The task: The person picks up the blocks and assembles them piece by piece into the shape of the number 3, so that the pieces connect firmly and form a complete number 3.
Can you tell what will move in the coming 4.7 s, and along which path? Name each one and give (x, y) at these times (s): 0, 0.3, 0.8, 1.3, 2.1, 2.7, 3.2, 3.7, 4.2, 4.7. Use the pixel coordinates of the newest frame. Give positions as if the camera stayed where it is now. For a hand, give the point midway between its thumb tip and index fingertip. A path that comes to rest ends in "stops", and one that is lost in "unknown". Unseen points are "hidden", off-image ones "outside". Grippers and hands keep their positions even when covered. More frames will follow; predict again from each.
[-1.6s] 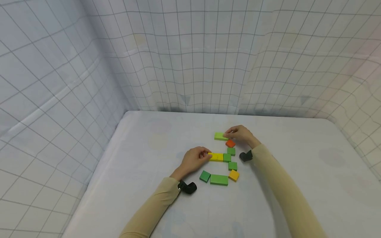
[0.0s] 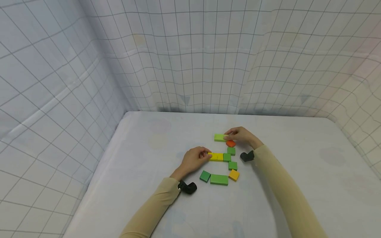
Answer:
small light green square block: hidden hidden hidden hidden (274, 171) (273, 169) (264, 162) (261, 158) (247, 141) (234, 129)
right hand: (218, 137) (218, 137) (219, 136) (229, 139) (264, 162) (266, 169) (258, 162) (257, 158) (243, 141) (230, 130)

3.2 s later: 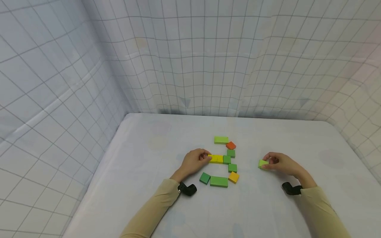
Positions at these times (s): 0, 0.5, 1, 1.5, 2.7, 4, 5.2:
small light green square block: (263, 164) (261, 160) (247, 143) (234, 132) (209, 132) (210, 138) hidden
right hand: (257, 164) (257, 160) (242, 143) (230, 132) (205, 132) (206, 137) unknown

